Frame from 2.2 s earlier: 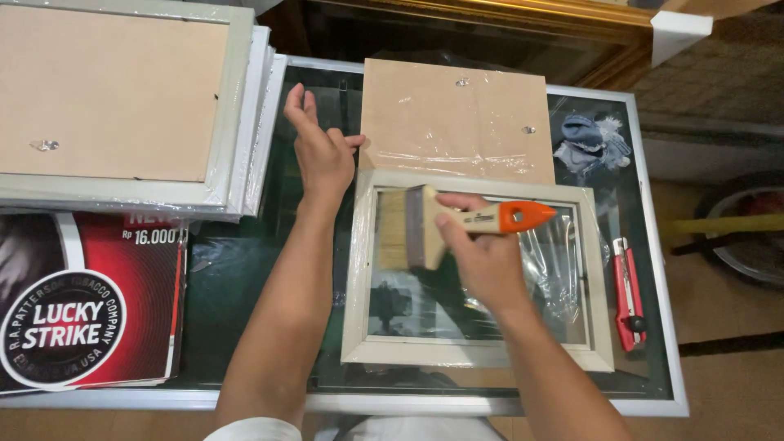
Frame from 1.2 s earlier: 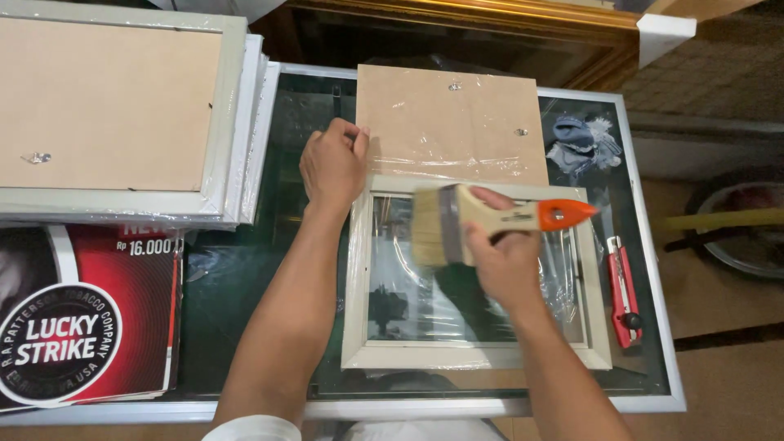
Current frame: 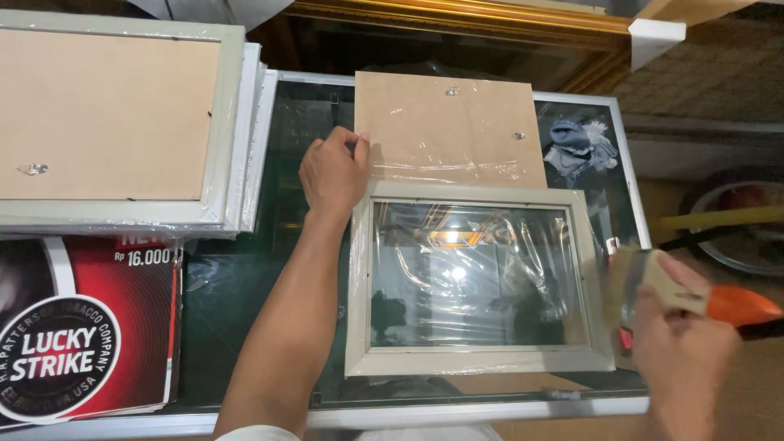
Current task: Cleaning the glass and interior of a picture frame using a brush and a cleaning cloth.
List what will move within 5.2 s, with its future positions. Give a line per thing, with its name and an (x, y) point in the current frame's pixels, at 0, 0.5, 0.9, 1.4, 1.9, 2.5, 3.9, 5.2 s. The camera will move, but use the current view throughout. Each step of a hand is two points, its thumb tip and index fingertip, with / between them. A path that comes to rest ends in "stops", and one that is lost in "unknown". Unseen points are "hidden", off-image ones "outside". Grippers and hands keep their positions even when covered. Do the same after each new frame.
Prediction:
wide paintbrush with orange-tipped wooden handle: (677, 295) (454, 280) (669, 273) (456, 256) (585, 223) (580, 220) (576, 217) (452, 360)
left hand: (362, 140)/(353, 148) (362, 136)/(351, 157) (363, 140)/(354, 159) (366, 140)/(359, 157) (365, 138)/(360, 159) (365, 138)/(352, 160) (371, 186)/(361, 184) (366, 181)/(357, 175)
right hand: (651, 295)/(667, 263) (437, 290)/(431, 252) (651, 270)/(663, 241) (432, 261)/(432, 226) (560, 235)/(573, 216) (569, 225)/(568, 201) (556, 222)/(558, 198) (443, 380)/(426, 352)

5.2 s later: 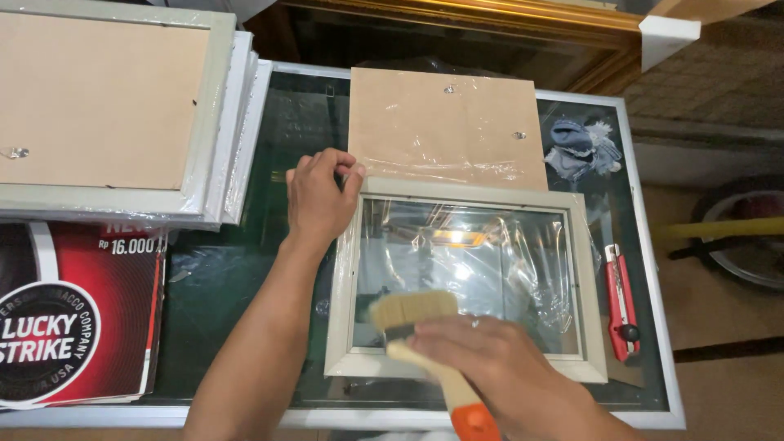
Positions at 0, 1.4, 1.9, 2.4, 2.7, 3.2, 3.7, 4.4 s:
wide paintbrush with orange-tipped wooden handle: (436, 359) (467, 332) (478, 226) (473, 366) (528, 261) (589, 273) (586, 233) (594, 301)
right hand: (426, 379)/(410, 350) (480, 352)/(454, 324) (473, 254)/(462, 214) (473, 414)/(442, 354) (526, 276)/(513, 258) (592, 295)/(572, 266) (577, 248)/(578, 217) (595, 323)/(562, 290)

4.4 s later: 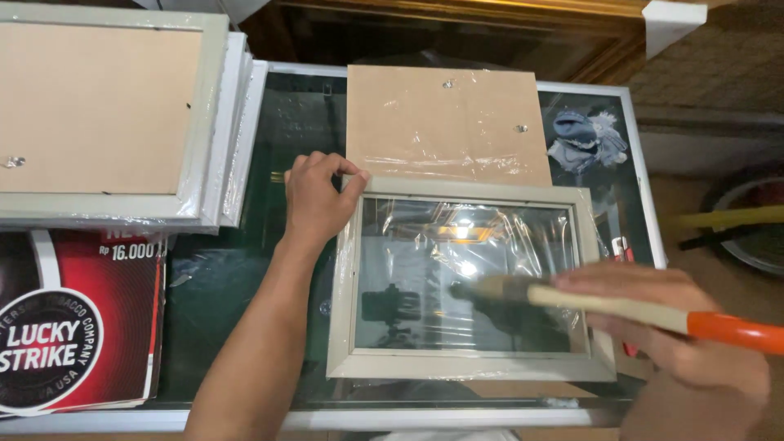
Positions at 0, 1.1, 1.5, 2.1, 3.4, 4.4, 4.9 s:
wide paintbrush with orange-tipped wooden handle: (594, 304) (394, 357) (423, 340) (534, 292) (524, 250) (634, 226) (601, 366)
right hand: (596, 326)/(561, 293) (404, 377)/(361, 348) (408, 352)/(398, 326) (510, 305)/(508, 270) (515, 259)/(502, 233) (631, 231)/(623, 206) (606, 392)/(575, 382)

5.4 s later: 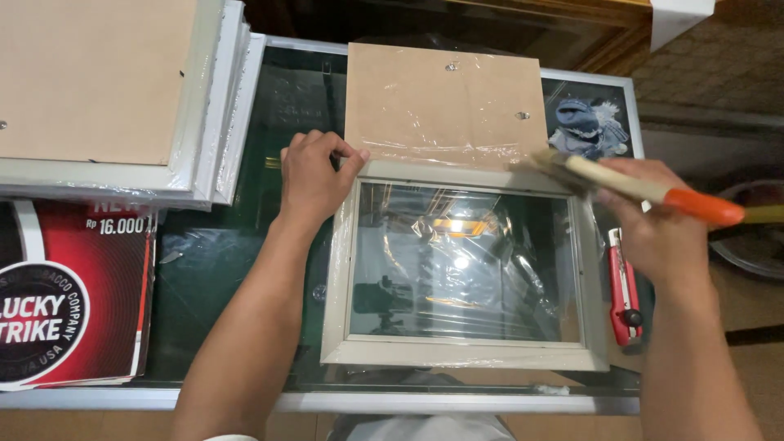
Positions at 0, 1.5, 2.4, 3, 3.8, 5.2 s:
wide paintbrush with orange-tipped wooden handle: (609, 181) (526, 245) (405, 235) (432, 337) (445, 288) (442, 204)
left hand: (361, 156)/(347, 164) (359, 158)/(344, 165) (340, 146)/(335, 133) (352, 153)/(340, 141) (346, 148)/(339, 141) (345, 145)/(340, 142)
right hand: (602, 191)/(603, 166) (512, 262)/(501, 223) (406, 251)/(377, 225) (419, 349)/(410, 316) (432, 295)/(424, 262) (412, 208)/(419, 175)

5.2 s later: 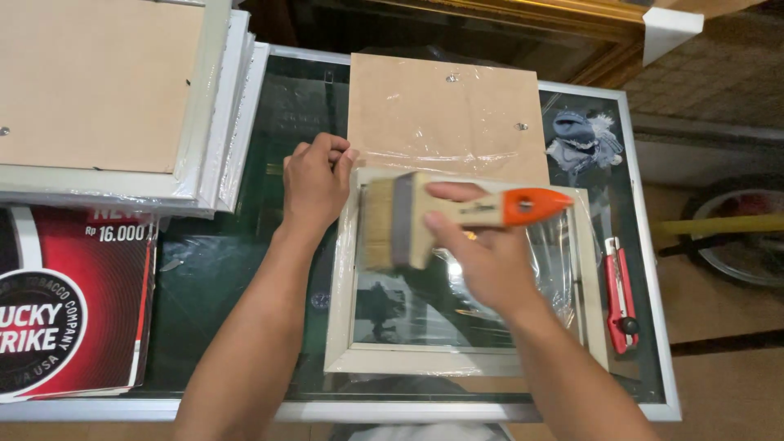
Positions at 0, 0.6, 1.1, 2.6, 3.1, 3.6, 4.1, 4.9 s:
wide paintbrush with orange-tipped wooden handle: (450, 214) (684, 217) (628, 383) (430, 232) (397, 388) (423, 257) (476, 168) (525, 277)
left hand: (351, 155)/(346, 152) (357, 156)/(348, 152) (373, 172)/(358, 171) (335, 147)/(339, 137) (346, 151)/(341, 140) (356, 156)/(344, 145) stops
right hand: (421, 218)/(427, 186) (687, 216)/(700, 184) (635, 408)/(605, 378) (424, 250)/(400, 218) (414, 405)/(398, 385) (427, 279)/(417, 267) (467, 186)/(470, 160) (540, 290)/(511, 279)

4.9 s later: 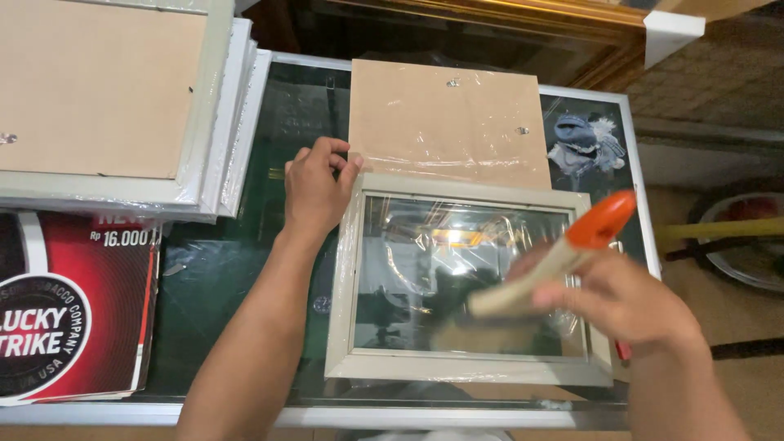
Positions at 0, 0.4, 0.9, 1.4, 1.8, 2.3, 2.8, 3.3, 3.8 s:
wide paintbrush with orange-tipped wooden handle: (529, 284) (562, 177) (573, 217) (590, 388) (609, 242) (634, 333) (559, 228) (432, 266) (683, 278)
left hand: (355, 163)/(345, 153) (357, 164)/(347, 154) (356, 163)/(346, 153) (354, 163)/(347, 155) (361, 163)/(347, 154) (354, 159)/(348, 156) (364, 166)/(351, 158) (375, 179)/(362, 175) (375, 174)/(359, 175)
right hand: (545, 297)/(515, 286) (553, 189)/(551, 168) (584, 221)/(569, 203) (610, 421)/(583, 385) (606, 270)/(603, 238) (633, 336)/(653, 327) (541, 227)/(543, 216) (408, 272)/(414, 245) (674, 276)/(674, 269)

